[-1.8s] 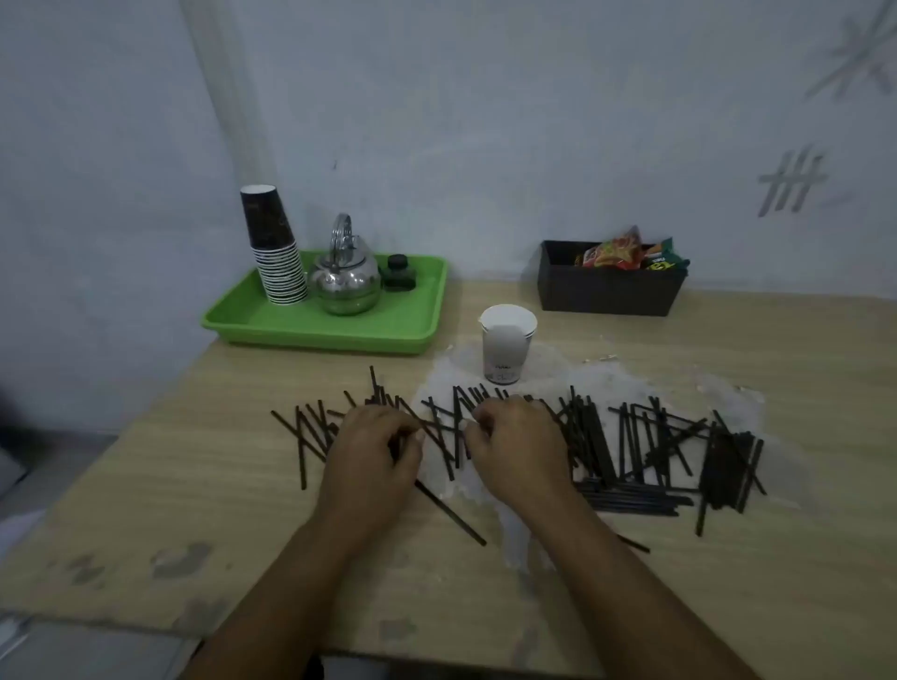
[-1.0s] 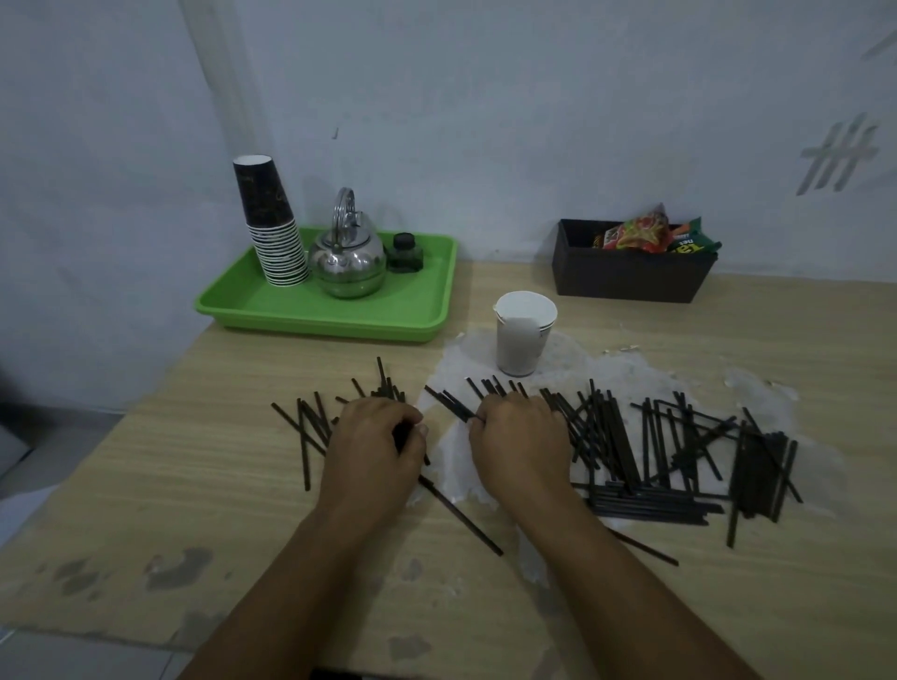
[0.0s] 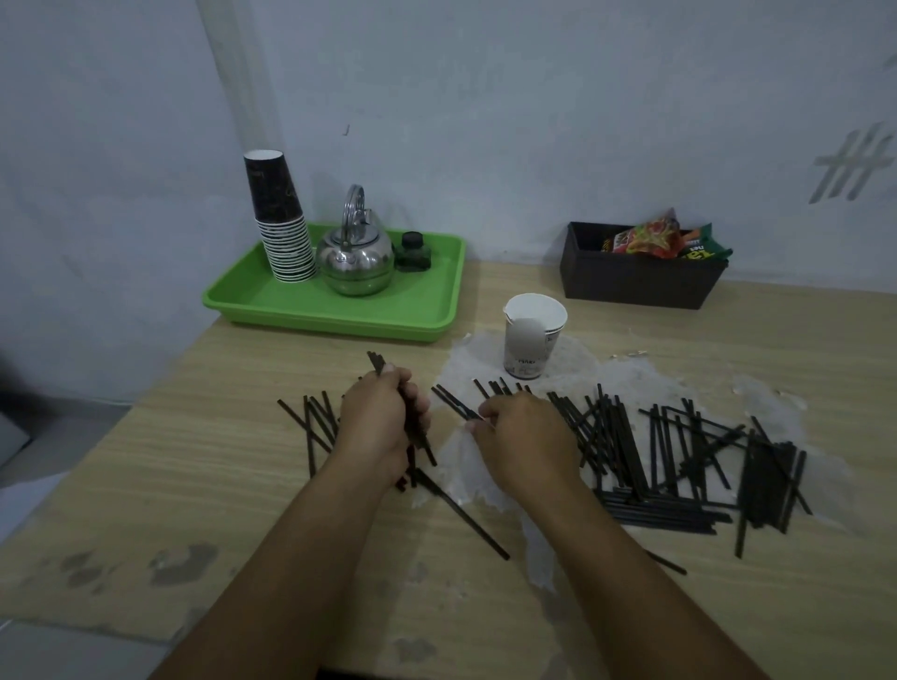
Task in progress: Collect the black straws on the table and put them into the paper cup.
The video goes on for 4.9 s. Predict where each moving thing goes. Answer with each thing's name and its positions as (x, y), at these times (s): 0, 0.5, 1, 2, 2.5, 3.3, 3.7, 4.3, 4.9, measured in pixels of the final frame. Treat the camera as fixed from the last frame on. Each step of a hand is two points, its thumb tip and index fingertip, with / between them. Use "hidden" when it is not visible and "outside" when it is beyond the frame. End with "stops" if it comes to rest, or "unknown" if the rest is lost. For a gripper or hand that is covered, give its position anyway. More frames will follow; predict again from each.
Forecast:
bundle of black straws: (404, 407) (409, 411) (435, 389) (396, 395) (333, 411) (367, 400) (378, 392) (384, 390) (331, 403)
left hand: (390, 369)/(409, 376) (409, 389)/(421, 376) (448, 365)/(467, 378) (396, 361)/(420, 370) (336, 381)/(356, 383) (386, 345)/(383, 376) (382, 364)/(388, 378) (387, 358)/(401, 364) (334, 360)/(348, 365)
right hand: (472, 411)/(477, 412) (490, 415)/(494, 404) (456, 391)/(459, 395) (446, 362)/(445, 372) (387, 411)/(423, 413) (406, 395)/(408, 407) (405, 387)/(404, 401) (408, 365)/(410, 372) (392, 411)/(420, 411)

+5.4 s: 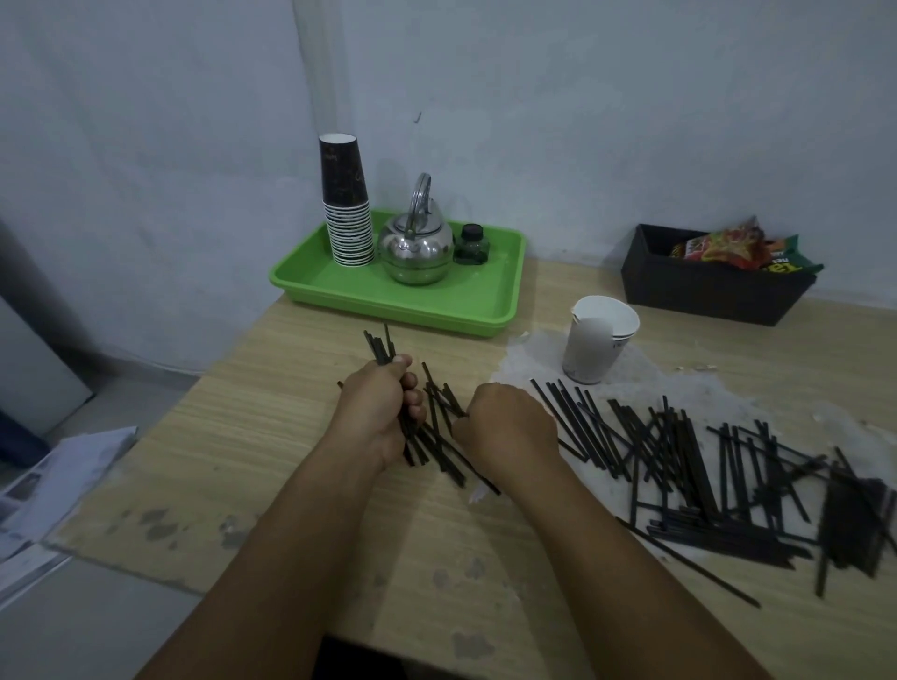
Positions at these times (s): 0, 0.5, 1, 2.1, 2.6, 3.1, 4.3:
bundle of black straws: (398, 393) (412, 391) (408, 377) (418, 377) (440, 356) (492, 273) (585, 272)
left hand: (401, 368)/(412, 361) (431, 322)/(428, 361) (400, 327)/(418, 357) (424, 313)/(437, 355) (435, 316)/(457, 340) (485, 238)/(506, 261) (587, 252)/(601, 273)
right hand: (474, 416)/(480, 423) (459, 382)/(461, 394) (463, 364)/(461, 390) (475, 371)/(474, 383) (511, 358)/(517, 373) (574, 374)/(625, 330) (575, 361)/(602, 334)

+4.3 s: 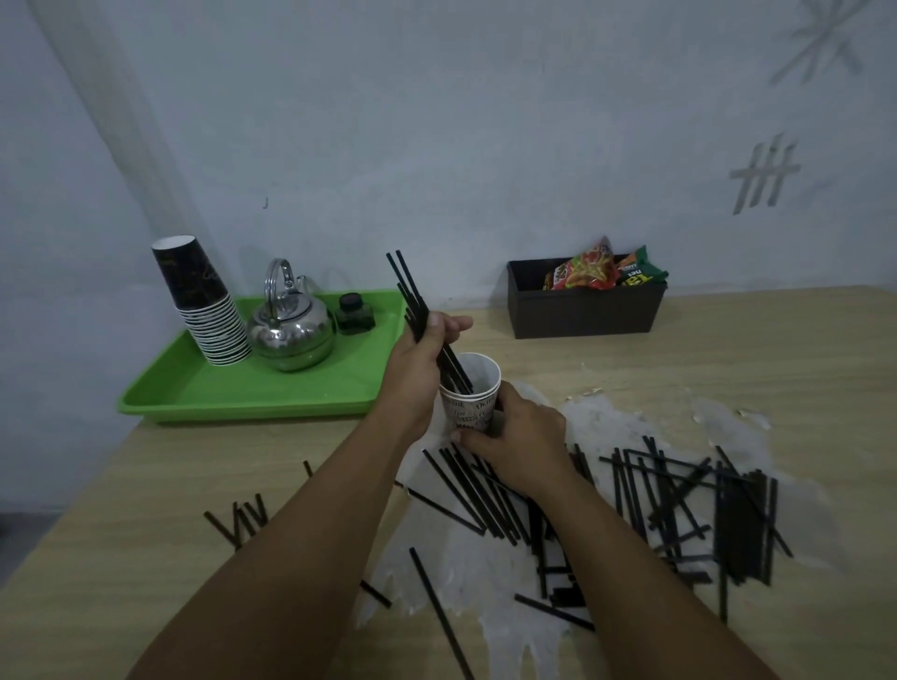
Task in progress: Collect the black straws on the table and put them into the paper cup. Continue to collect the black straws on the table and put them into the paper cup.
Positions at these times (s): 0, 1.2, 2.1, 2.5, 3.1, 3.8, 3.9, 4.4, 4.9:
bundle of black straws: (435, 336) (448, 368) stops
bundle of black straws: hidden hidden hidden (572, 493) (572, 473) (626, 443) (629, 444) (636, 456) (612, 455)
left hand: (437, 314)/(454, 332) (427, 314)/(454, 337) (389, 393)/(391, 391) (469, 455)/(474, 465) (506, 462)/(510, 468) (542, 472)/(533, 478) (567, 484)/(526, 501) (540, 490)/(532, 492) (570, 458)/(551, 431)
right hand: (455, 424)/(480, 386) (454, 426)/(478, 387) (592, 336)/(588, 322) (579, 447)/(591, 462) (579, 473)/(592, 494) (623, 430)/(610, 411) (622, 437)/(611, 416) (638, 422)/(612, 422) (575, 422)/(565, 440)

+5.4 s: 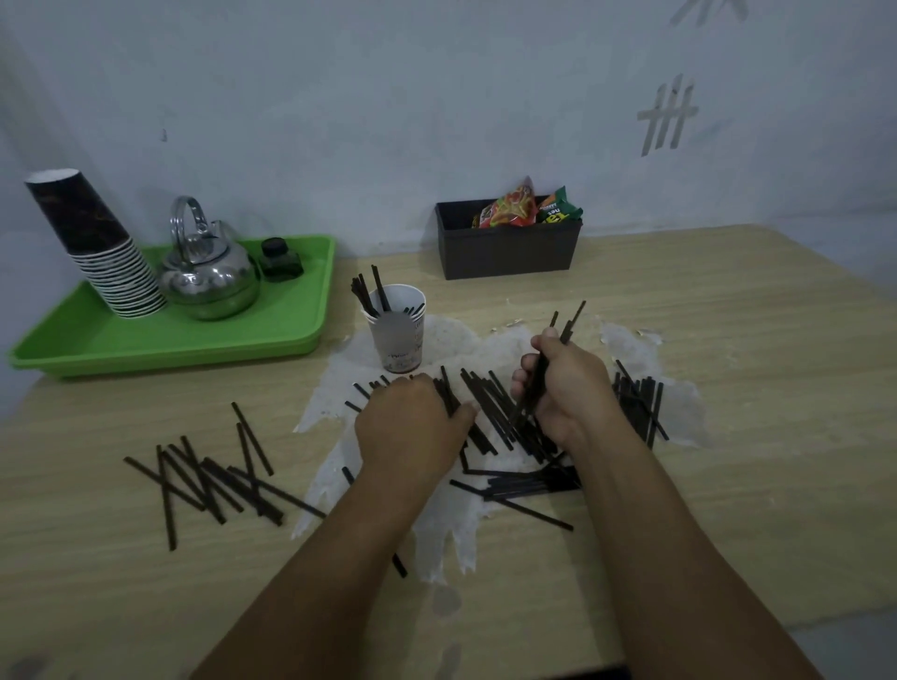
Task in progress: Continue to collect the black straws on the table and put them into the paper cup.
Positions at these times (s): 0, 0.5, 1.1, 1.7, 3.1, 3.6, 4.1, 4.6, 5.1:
bundle of black straws: (544, 367) (540, 373) (524, 376) (513, 366) (488, 370) (471, 346) (461, 365) (498, 283) (434, 240)
left hand: (478, 397)/(430, 411) (430, 408)/(427, 421) (453, 387)/(448, 366) (432, 384)/(422, 375) (455, 378)/(448, 390) (373, 368)/(380, 368) (377, 390)/(358, 378) (354, 311)/(344, 306) (369, 308)/(358, 300)
right hand: (544, 330)/(523, 341) (533, 345)/(517, 342) (496, 335)/(487, 354) (504, 335)/(495, 352) (454, 344)/(455, 357) (461, 316)/(451, 321) (443, 341)/(436, 347) (530, 218)/(496, 251) (437, 183)/(417, 220)

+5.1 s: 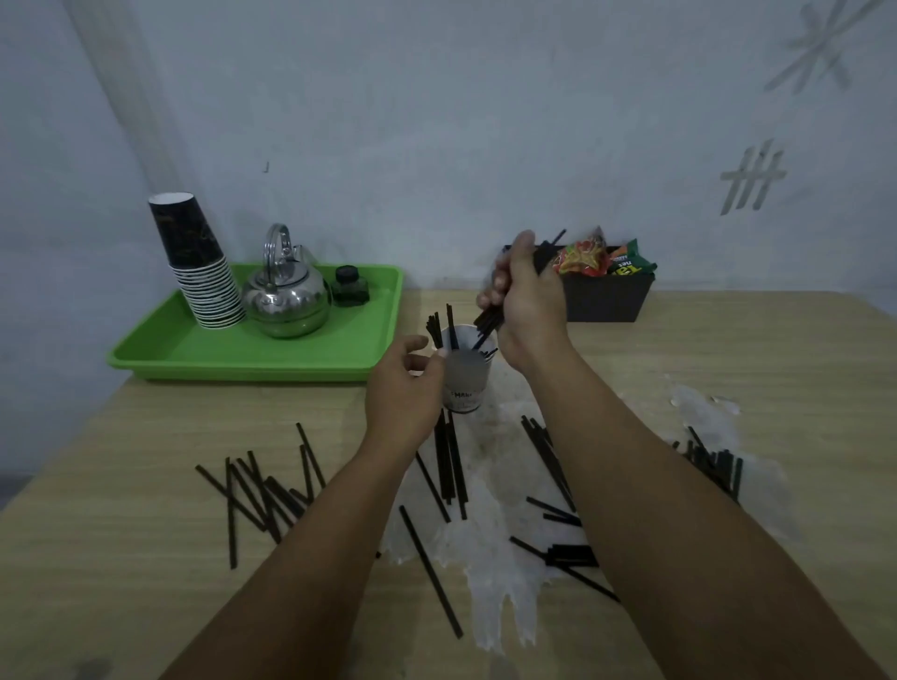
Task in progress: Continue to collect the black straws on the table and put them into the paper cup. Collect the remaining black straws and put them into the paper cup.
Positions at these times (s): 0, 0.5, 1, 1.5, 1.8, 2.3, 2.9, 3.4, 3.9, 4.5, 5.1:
bundle of black straws: (516, 289) (487, 335) (476, 332) stops
bundle of black straws: (450, 460) (450, 460) (450, 460) (450, 460) (443, 439) (436, 444) (453, 409) (500, 408) (481, 418) (392, 431) (389, 443)
long black straw: (430, 571) (430, 571) (430, 571) (430, 571) (430, 571) (430, 571) (430, 571) (432, 566) (397, 419) hidden hidden
left hand: (441, 347)/(430, 337) (441, 345)/(430, 341) (431, 343)/(421, 343) (389, 427)/(392, 413) (389, 449)/(399, 427) (389, 446)/(395, 426) (404, 455)/(411, 436) (412, 530)/(424, 525) (372, 439)/(380, 445) (249, 483)/(226, 490) (253, 487)/(264, 476)
right hand: (523, 233)/(499, 267) (469, 298)/(454, 320) (533, 262)/(522, 280) (472, 411)/(473, 433) (407, 453)/(456, 442) (444, 449)/(458, 436) (452, 422)/(447, 419) (485, 391)/(468, 399) (462, 379)/(449, 400) (374, 407)/(357, 425) (357, 419)/(346, 436)

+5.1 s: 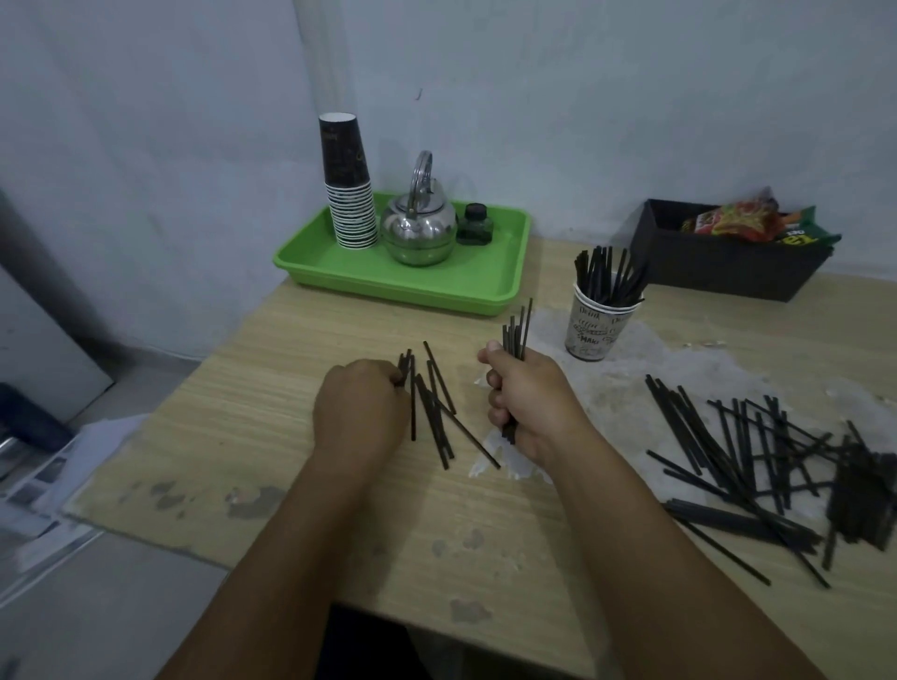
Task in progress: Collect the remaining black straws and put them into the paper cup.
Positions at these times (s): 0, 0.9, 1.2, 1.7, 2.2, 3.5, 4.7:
bundle of black straws: (513, 373) (513, 374) (512, 367) (530, 372) (530, 378) (575, 334) (674, 242)
left hand: (392, 385)/(399, 379) (404, 359)/(405, 369) (464, 367)/(462, 375) (445, 393)/(406, 381) (422, 390)/(415, 394) (501, 339)/(495, 328) (584, 282)/(577, 290)
right hand: (490, 343)/(476, 358) (481, 342)/(475, 355) (468, 344)/(464, 352) (521, 337)/(502, 343) (525, 343)/(504, 348) (569, 291)/(540, 314) (673, 191)/(649, 217)

